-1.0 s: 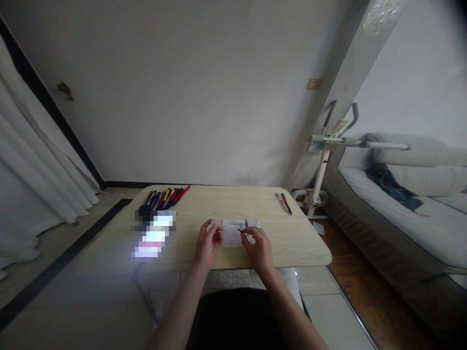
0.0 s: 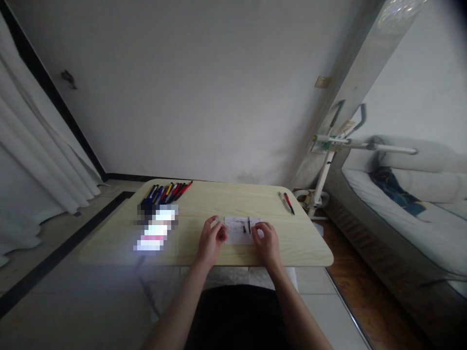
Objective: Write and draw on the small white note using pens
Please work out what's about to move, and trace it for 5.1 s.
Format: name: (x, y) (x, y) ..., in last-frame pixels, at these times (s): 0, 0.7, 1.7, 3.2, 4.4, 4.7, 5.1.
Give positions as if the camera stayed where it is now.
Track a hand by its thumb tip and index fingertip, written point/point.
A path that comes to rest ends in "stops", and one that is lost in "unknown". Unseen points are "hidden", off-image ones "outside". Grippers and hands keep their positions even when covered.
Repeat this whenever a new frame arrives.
clear pen barrel: (221, 226) (223, 224) (225, 230) (227, 232) stops
right hand: (256, 228)/(254, 230) (265, 233)/(261, 229) (234, 239)/(234, 233) stops

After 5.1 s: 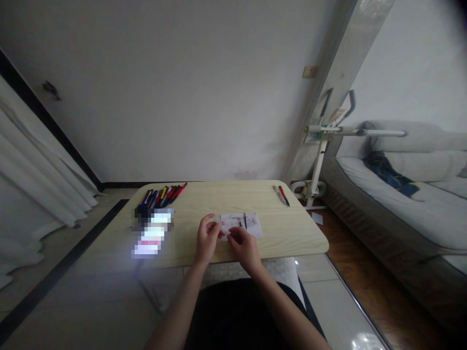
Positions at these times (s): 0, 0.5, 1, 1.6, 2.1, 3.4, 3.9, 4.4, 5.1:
clear pen barrel: (223, 231) (223, 232) (223, 231) (223, 232) (222, 231) (220, 229) (217, 225) stops
right hand: (231, 237)/(229, 232) (231, 237)/(229, 234) (232, 238)/(229, 235) (231, 238)/(229, 236) (232, 239)/(230, 238) (233, 238)/(230, 234) (249, 226)/(247, 225) (245, 221)/(243, 221) (240, 225)/(238, 225)

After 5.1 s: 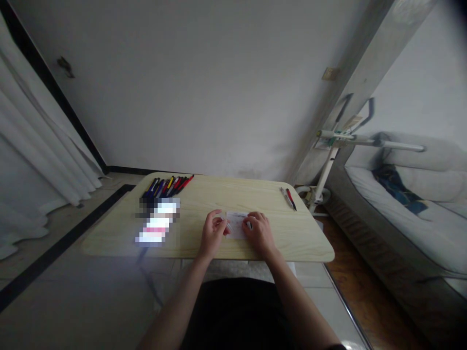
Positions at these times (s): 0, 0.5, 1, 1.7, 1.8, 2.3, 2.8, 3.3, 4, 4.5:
clear pen barrel: (223, 222) (223, 222) (224, 222) (225, 221) (226, 221) (231, 219) (237, 218) hidden hidden hidden
left hand: (227, 220)/(222, 212) (228, 221)/(222, 212) (229, 222)/(222, 212) (231, 223)/(224, 214) (231, 222)/(225, 214) (236, 223)/(233, 213) (241, 220)/(241, 212) (240, 218)/(239, 211) (235, 230)/(238, 224) (233, 231)/(236, 224)
right hand: (246, 224)/(244, 223) (256, 228)/(253, 224) (263, 225)/(261, 226) (266, 228)/(263, 222) (269, 229)/(266, 222) (271, 245)/(271, 236) (268, 255)/(271, 237) (266, 256)/(271, 238) (269, 244)/(268, 234) (267, 237)/(264, 235)

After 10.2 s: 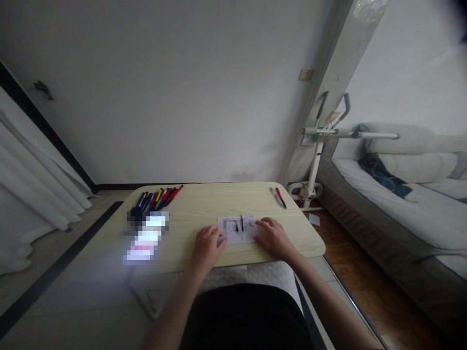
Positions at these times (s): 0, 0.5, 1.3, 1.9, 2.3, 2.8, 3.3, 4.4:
left hand: (225, 240)/(224, 238) (225, 240)/(224, 238) (225, 240)/(225, 238) (224, 240)/(225, 235) (219, 232)/(220, 227) (217, 230)/(218, 231) (219, 232)/(221, 235) (225, 239)/(226, 244)
right hand: (258, 238)/(257, 225) (259, 239)/(256, 227) (261, 237)/(258, 227) (265, 233)/(262, 232) (266, 234)/(264, 234) (268, 231)/(264, 231) (260, 229)/(260, 232) (261, 229)/(262, 240)

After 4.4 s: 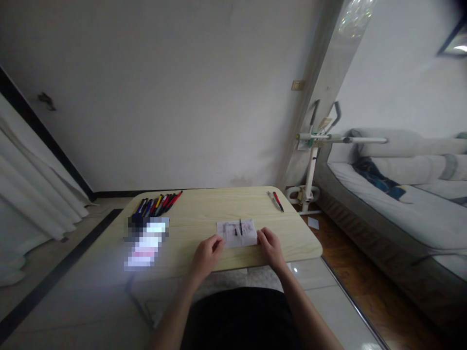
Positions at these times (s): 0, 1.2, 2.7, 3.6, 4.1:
left hand: (225, 242)/(226, 247) (225, 247)/(226, 237) stops

